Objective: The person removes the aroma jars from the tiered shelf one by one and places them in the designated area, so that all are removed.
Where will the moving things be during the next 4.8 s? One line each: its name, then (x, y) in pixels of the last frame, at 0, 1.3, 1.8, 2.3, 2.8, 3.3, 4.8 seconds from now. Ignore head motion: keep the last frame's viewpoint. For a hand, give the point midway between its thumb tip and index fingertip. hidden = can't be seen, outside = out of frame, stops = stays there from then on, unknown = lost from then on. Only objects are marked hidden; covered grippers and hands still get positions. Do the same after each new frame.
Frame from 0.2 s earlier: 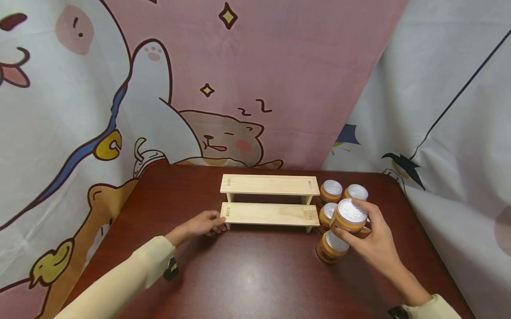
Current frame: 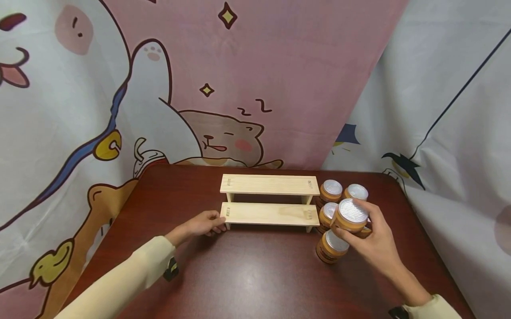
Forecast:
orange aroma jar with silver lid: (350, 217) (358, 220) (364, 223) (373, 230) (375, 237) (370, 242) (365, 247)
right hand: (353, 217) (360, 220) (365, 223) (376, 230) (379, 236) (376, 242) (369, 247)

